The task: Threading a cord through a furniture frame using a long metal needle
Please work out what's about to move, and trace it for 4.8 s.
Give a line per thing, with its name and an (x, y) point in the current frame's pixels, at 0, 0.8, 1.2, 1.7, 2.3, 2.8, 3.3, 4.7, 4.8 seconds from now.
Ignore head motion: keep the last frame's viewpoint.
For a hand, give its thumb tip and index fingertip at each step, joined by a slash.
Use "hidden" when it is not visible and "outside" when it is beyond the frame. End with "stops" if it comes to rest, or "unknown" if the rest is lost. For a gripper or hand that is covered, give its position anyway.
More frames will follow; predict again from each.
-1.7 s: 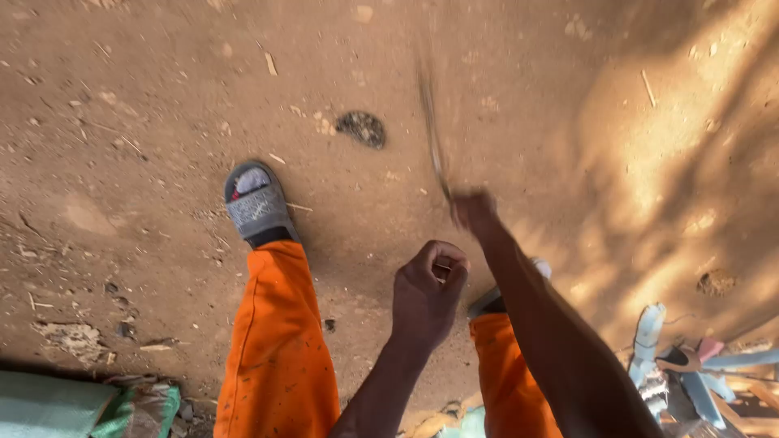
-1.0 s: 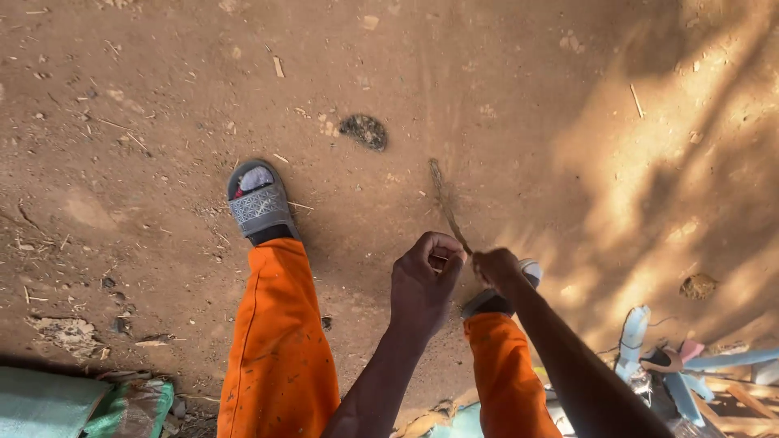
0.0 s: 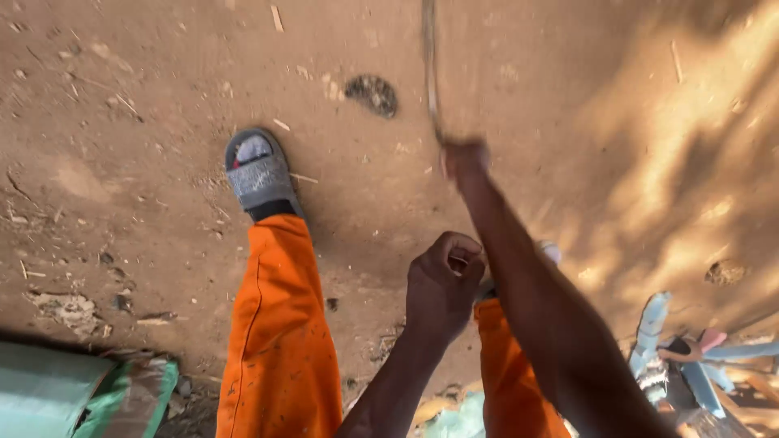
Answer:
long thin metal blade: (431, 71) (431, 185) (434, 130) (476, 43) (441, 116) (441, 77) (514, 194) outside outside
left hand: (483, 256)/(480, 252) (457, 221)/(455, 218) (452, 224)/(456, 229) (464, 241)/(464, 244) (468, 255)/(469, 253) (461, 253)/(464, 254) (453, 242)/(460, 238) (487, 199)/(480, 203) (486, 227)/(482, 229)
right hand: (454, 158)/(448, 164) (432, 156)/(438, 163) (433, 129)/(430, 153) (465, 96)/(453, 110) (452, 190)/(449, 203) (440, 147)/(438, 165) (424, 156)/(428, 162) (756, 92)/(755, 101) (767, 32)/(762, 29)

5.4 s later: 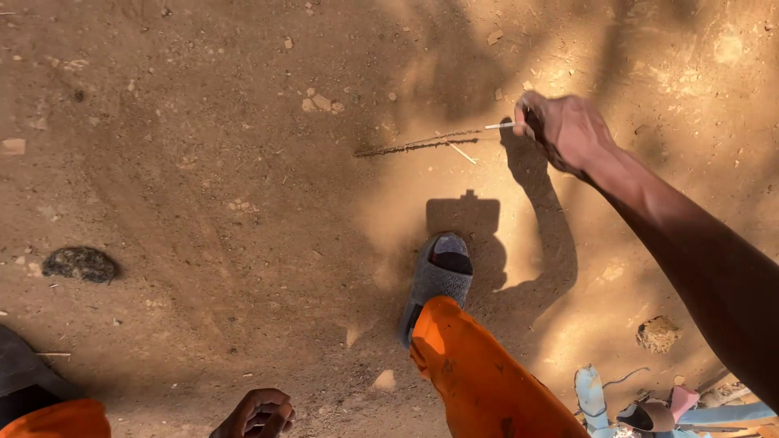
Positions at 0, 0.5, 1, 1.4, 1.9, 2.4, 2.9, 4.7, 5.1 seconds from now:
long thin metal blade: (438, 139) (225, 279) (192, 347) (108, 213) (82, 122) (105, 116) (95, 147) (159, 159) (205, 136)
left hand: (288, 402)/(287, 401) (224, 419)/(231, 416) (28, 433)/(59, 423) outside outside outside outside/(20, 428) outside outside
right hand: (523, 119)/(520, 126) (315, 308)/(325, 336) (275, 361)/(268, 391) (239, 282)/(248, 281) (233, 208)/(233, 213) (243, 189)/(243, 201) (237, 203)/(235, 214) (259, 228)/(265, 218) (302, 236)/(303, 229)

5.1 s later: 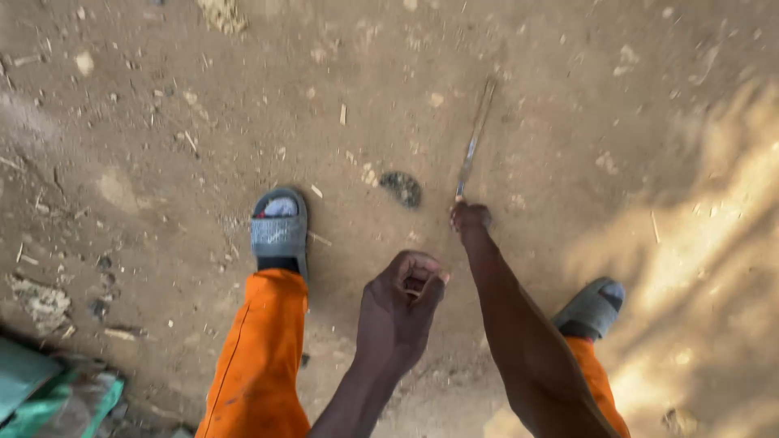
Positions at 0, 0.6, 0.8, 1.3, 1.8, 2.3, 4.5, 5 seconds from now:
long thin metal blade: (475, 139) (506, 120) (486, 148) (467, 175) (458, 232) (482, 195) hidden outside
left hand: (435, 277)/(433, 276) (456, 292)/(455, 294) (472, 287)/(467, 291) (471, 296)/(467, 301) (463, 298)/(460, 300) (457, 297)/(452, 298) unknown
right hand: (463, 234)/(458, 229) (507, 181)/(492, 187) (509, 201)/(504, 206) (463, 227)/(467, 242) (454, 280)/(450, 292) (478, 244)/(477, 262) unknown

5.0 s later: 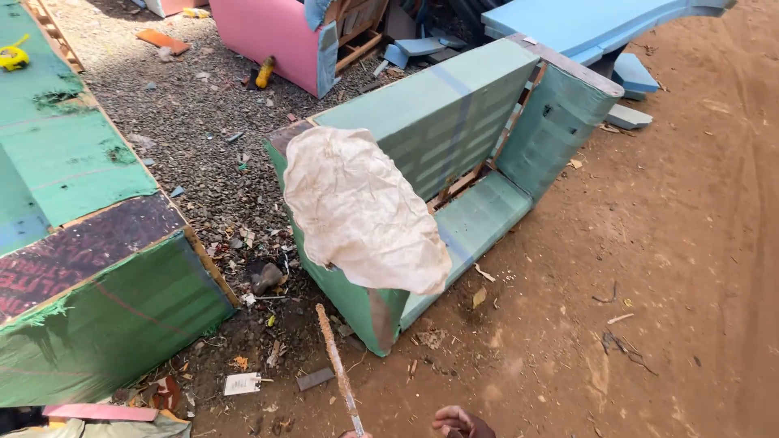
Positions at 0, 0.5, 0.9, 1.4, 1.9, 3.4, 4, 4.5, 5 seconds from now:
long thin metal blade: (356, 362) (270, 304) (253, 218) (241, 163) (260, 137) (315, 136) (315, 151) (320, 160) (315, 167)
white woven sack with blue patch: (363, 209) (363, 209) (335, 181) (354, 155) (335, 186) (362, 188) (365, 184) (375, 198) (376, 201)
right hand: (440, 425)/(435, 413) (351, 281)/(350, 284) (301, 135)/(292, 118) (361, 54)/(364, 65) (281, 187)/(287, 182) (319, 162)/(317, 169) (318, 160)/(311, 166) (323, 156)/(324, 165) (318, 168)/(322, 180)

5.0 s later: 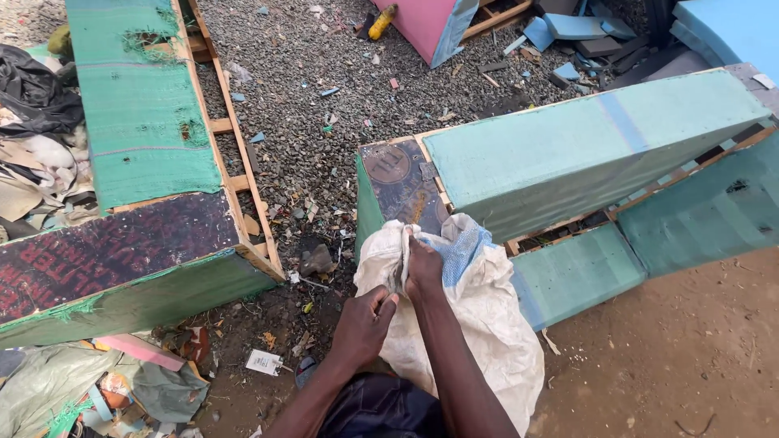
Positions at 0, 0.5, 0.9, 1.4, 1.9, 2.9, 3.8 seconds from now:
long thin metal blade: (405, 253) (393, 241) (388, 265) (373, 270) (391, 274) (402, 273) (403, 267)
left hand: (397, 296)/(374, 315) (380, 293)/(365, 314) (377, 311)/(357, 332) (356, 308)/(340, 331) (376, 315)/(356, 335) (384, 313)/(363, 334) (390, 293)/(368, 312)
right hand: (408, 228)/(408, 246) (381, 258)/(383, 271) (398, 216)/(396, 221) (398, 221)/(399, 235) (409, 225)/(409, 233) (423, 220)/(427, 221) (406, 235)/(406, 245)

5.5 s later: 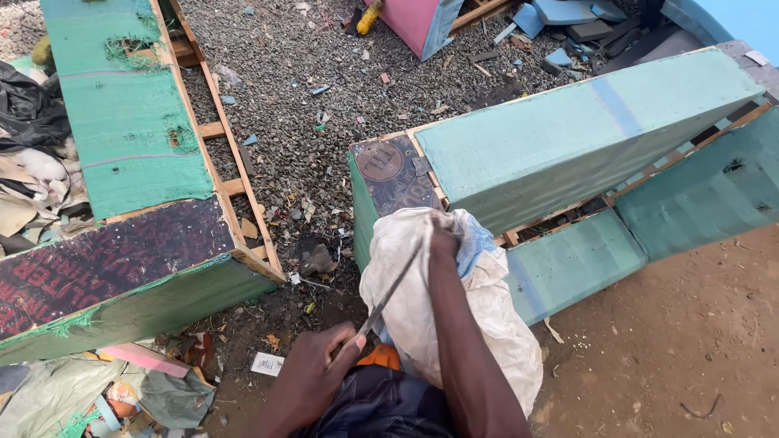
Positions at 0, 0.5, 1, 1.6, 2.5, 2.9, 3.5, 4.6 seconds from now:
long thin metal blade: (396, 283) (367, 236) (335, 239) (389, 210) (412, 229) (399, 255) (395, 268) (343, 259)
white woven sack with blue patch: (463, 310) (442, 305) (432, 280) (447, 281) (452, 291) (455, 303) (442, 305) (440, 294)
left hand: (352, 342)/(337, 364) (334, 316)/(321, 343) (325, 317)/(321, 345) (366, 287)/(372, 307) (392, 300)/(380, 323) (388, 306)/(370, 327) (381, 315)/(359, 336) (307, 337)/(292, 366)
right hand: (431, 209)/(436, 219) (435, 200)/(420, 197) (466, 184)/(483, 163) (454, 205)/(443, 205) (401, 239)/(399, 244) (400, 230)/(403, 238) (401, 218)/(403, 222) (405, 200)/(398, 198)

